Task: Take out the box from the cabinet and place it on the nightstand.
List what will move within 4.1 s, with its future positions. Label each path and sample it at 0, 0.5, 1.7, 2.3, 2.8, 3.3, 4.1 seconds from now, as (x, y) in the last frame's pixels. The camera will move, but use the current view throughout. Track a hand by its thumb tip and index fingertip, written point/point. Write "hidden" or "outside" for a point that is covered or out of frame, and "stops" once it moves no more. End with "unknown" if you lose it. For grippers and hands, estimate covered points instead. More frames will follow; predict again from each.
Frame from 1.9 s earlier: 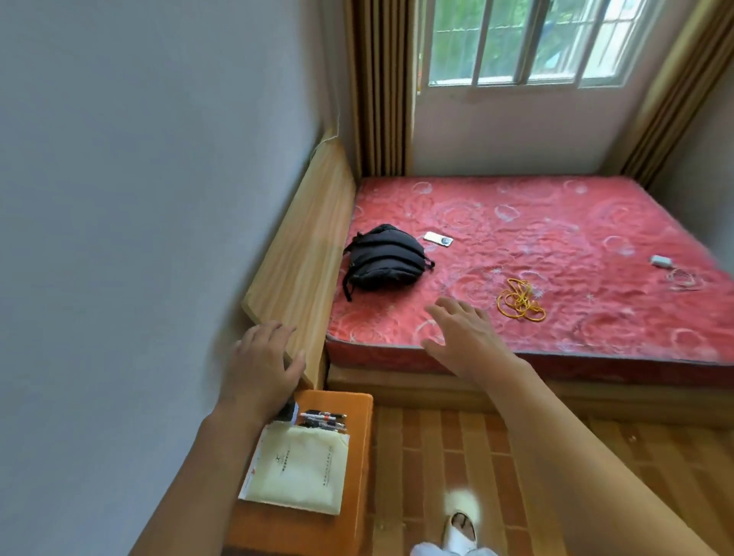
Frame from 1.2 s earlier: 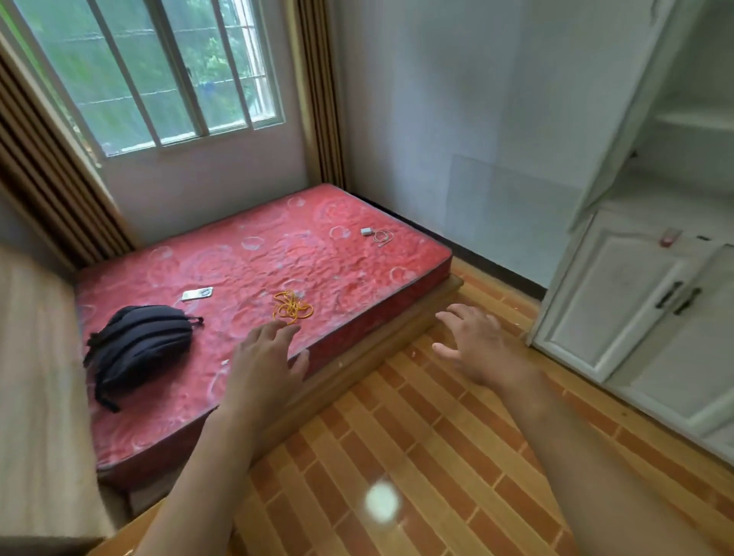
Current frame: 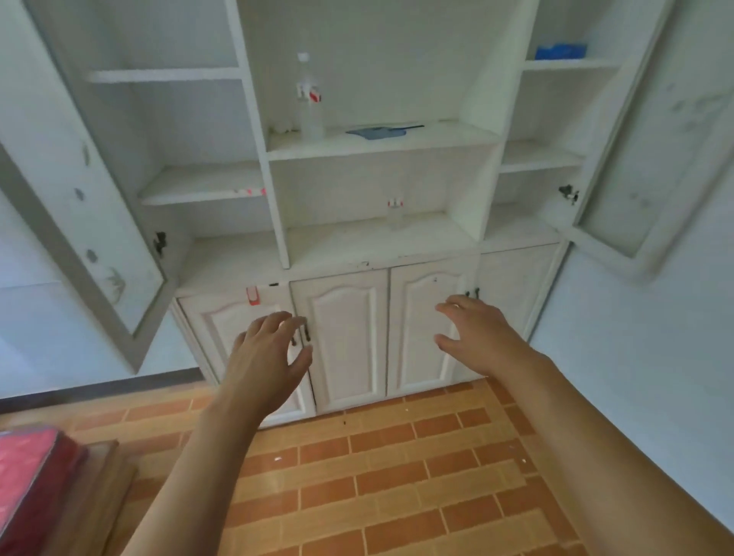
left hand: (308, 345)/(302, 319) (383, 255)/(381, 244) (526, 157)/(521, 149) (531, 115)/(533, 105) (528, 88)/(534, 72) (525, 88)/(533, 66) (525, 91)/(536, 64)
right hand: (436, 333)/(438, 302) (475, 262)/(481, 242) (567, 163)/(568, 148) (552, 81)/(562, 48) (551, 80)/(556, 41) (567, 63)/(569, 45) (569, 55)/(564, 46)

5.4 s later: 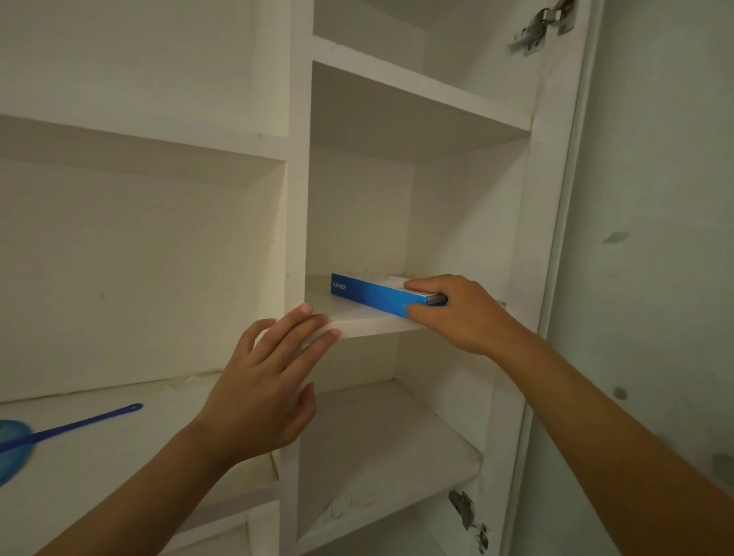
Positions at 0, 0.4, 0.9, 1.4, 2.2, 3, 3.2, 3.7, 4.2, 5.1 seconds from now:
blue and white Anker box: (384, 293) (395, 291) (435, 365) outside hidden hidden hidden hidden hidden hidden
left hand: (312, 386)/(330, 330) (317, 391)/(332, 331) (338, 514)/(331, 439) outside unknown
right hand: (409, 306)/(405, 278) (421, 308)/(431, 280) (478, 436)/(493, 372) outside unknown

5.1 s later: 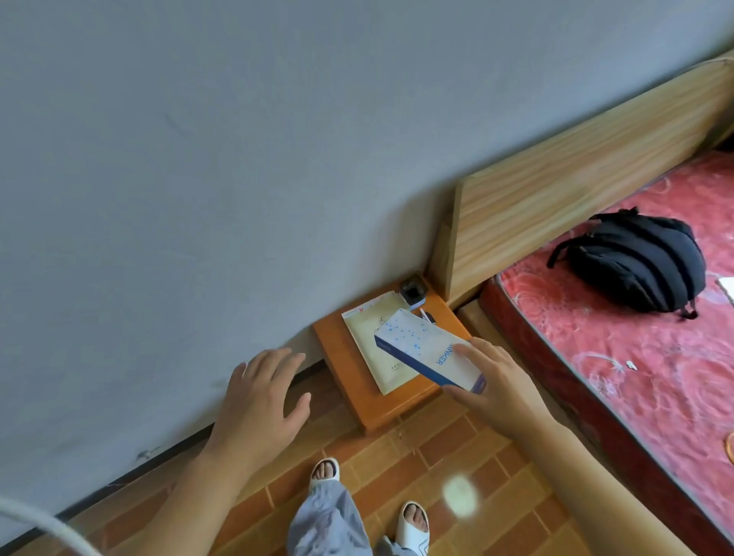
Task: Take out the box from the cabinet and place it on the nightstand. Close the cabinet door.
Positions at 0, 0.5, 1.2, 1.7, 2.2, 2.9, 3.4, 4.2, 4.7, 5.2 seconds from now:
blue and white Anker box: (428, 350) (396, 332) (389, 337) (390, 344) (390, 344) (390, 344) (390, 344) hidden hidden hidden
left hand: (308, 392)/(303, 360) (331, 344)/(328, 324) (329, 351)/(327, 337) (323, 348)/(319, 333) (334, 344)/(326, 323) (466, 308)/(452, 270) (650, 331)/(663, 277) unknown
right hand: (444, 384)/(453, 345) (399, 350)/(416, 324) (390, 356)/(405, 335) (392, 355)/(407, 333) (448, 345)/(463, 315) (630, 354)/(658, 313) outside unknown

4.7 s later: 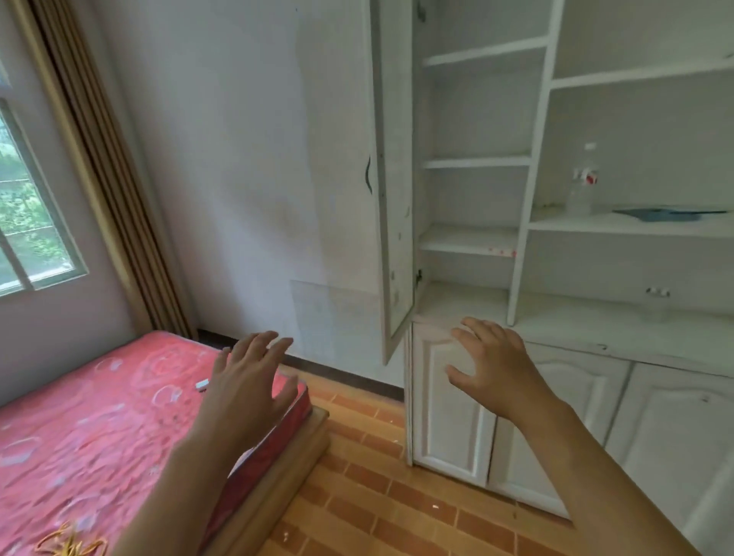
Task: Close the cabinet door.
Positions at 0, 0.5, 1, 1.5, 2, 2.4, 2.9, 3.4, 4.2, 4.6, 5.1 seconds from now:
white-framed glass cabinet door: (392, 172) (392, 172) (392, 172) (392, 172) (398, 172) (411, 177) (442, 169) (464, 165) (475, 163) stops
left hand: (296, 378)/(290, 343) (361, 297)/(357, 273) (366, 243)/(361, 217) (377, 250)/(379, 219) (381, 247)/(383, 218) (398, 245)/(404, 218) (443, 237)/(451, 215) (484, 228)/(488, 200) (505, 218)/(510, 192) stops
right hand: (446, 364)/(451, 330) (474, 303)/(478, 277) (415, 227)/(417, 202) (381, 204)/(381, 165) (394, 186)/(383, 163) (423, 185)/(410, 161) (463, 186)/(467, 161) (508, 184)/(506, 159) (532, 183)/(529, 158) stops

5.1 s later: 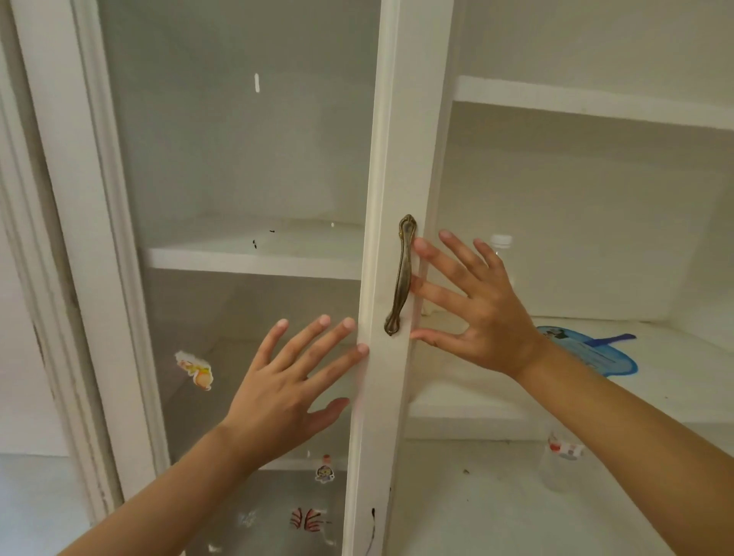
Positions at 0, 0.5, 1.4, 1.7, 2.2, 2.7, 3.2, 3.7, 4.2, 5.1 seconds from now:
left hand: (342, 392)/(356, 341) (368, 419)/(372, 363) outside unknown
right hand: (411, 324)/(409, 268) (437, 367)/(441, 302) unknown

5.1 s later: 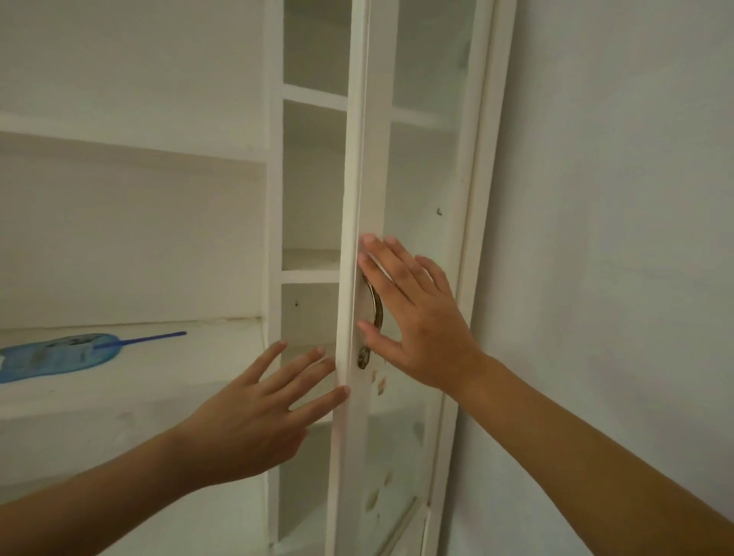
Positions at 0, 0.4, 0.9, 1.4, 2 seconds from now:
white-framed glass cabinet door: (413, 246) (399, 249) (391, 251) stops
left hand: (304, 430)/(339, 379) (280, 426)/(307, 381) (264, 393)/(286, 355) (261, 373)/(282, 347) (265, 366)/(279, 344)
right hand: (362, 315)/(370, 252) (325, 298)/(324, 241) (297, 287)/(295, 237) (289, 281)/(289, 236) (282, 274)/(289, 234)

